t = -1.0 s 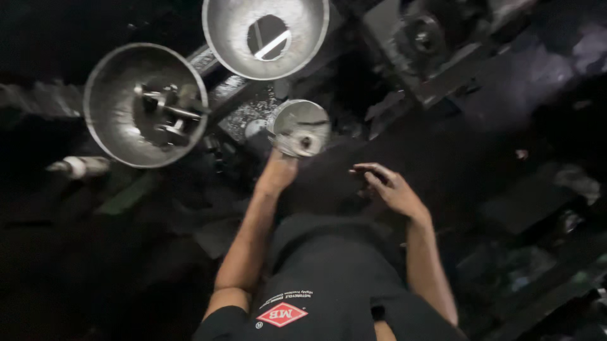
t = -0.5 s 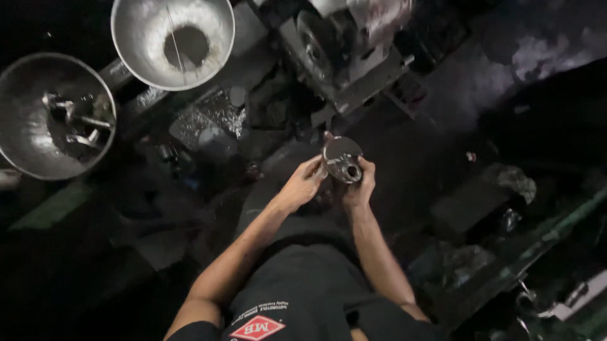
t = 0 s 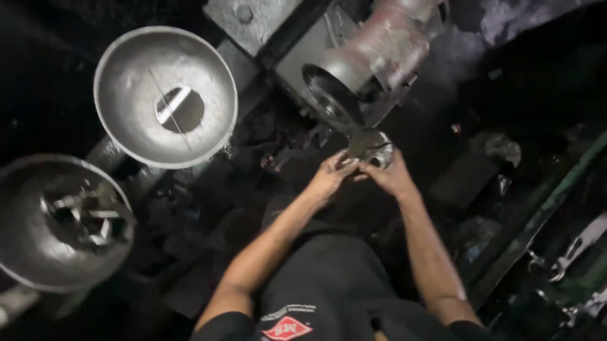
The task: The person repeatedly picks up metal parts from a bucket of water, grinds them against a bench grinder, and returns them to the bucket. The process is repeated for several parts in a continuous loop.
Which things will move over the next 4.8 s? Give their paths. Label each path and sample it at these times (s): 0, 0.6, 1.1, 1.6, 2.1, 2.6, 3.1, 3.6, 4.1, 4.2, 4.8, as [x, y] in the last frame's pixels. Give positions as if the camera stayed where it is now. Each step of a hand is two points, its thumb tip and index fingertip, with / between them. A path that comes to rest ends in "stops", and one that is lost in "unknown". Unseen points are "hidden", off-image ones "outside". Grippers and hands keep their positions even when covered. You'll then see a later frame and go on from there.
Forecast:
round metal crankshaft half: [370, 149] [370, 150] [366, 168] [350, 151] [349, 151] [362, 147] [364, 143] [362, 140] [360, 144] [366, 141] [375, 138]
left hand: [358, 161]/[362, 150] [355, 158]/[362, 149] [349, 188]/[346, 169] [341, 162]/[343, 150] [341, 166]/[343, 147] [353, 158]/[354, 150] [355, 148]/[351, 143] [351, 158]/[351, 142] [344, 160]/[341, 142] [351, 152]/[352, 138] [361, 138]/[368, 134]
right hand: [362, 167]/[371, 148] [374, 158]/[378, 134] [369, 184]/[362, 159] [354, 159]/[344, 156] [350, 164]/[342, 150] [358, 158]/[350, 149] [361, 152]/[348, 146] [357, 158]/[347, 145] [360, 164]/[347, 147] [366, 157]/[352, 144] [374, 146]/[364, 139]

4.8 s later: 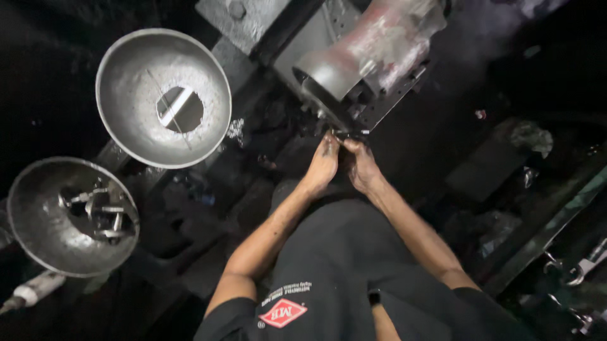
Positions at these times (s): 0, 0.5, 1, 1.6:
round metal crankshaft half: [349, 135] [362, 185] [339, 146] [379, 166]
left hand: [335, 138]/[343, 132] [334, 184]/[348, 166] [329, 158]/[332, 147] [351, 174]/[365, 156]
right hand: [348, 144]/[340, 138] [363, 207]/[354, 181] [338, 156]/[333, 150] [358, 183]/[361, 159]

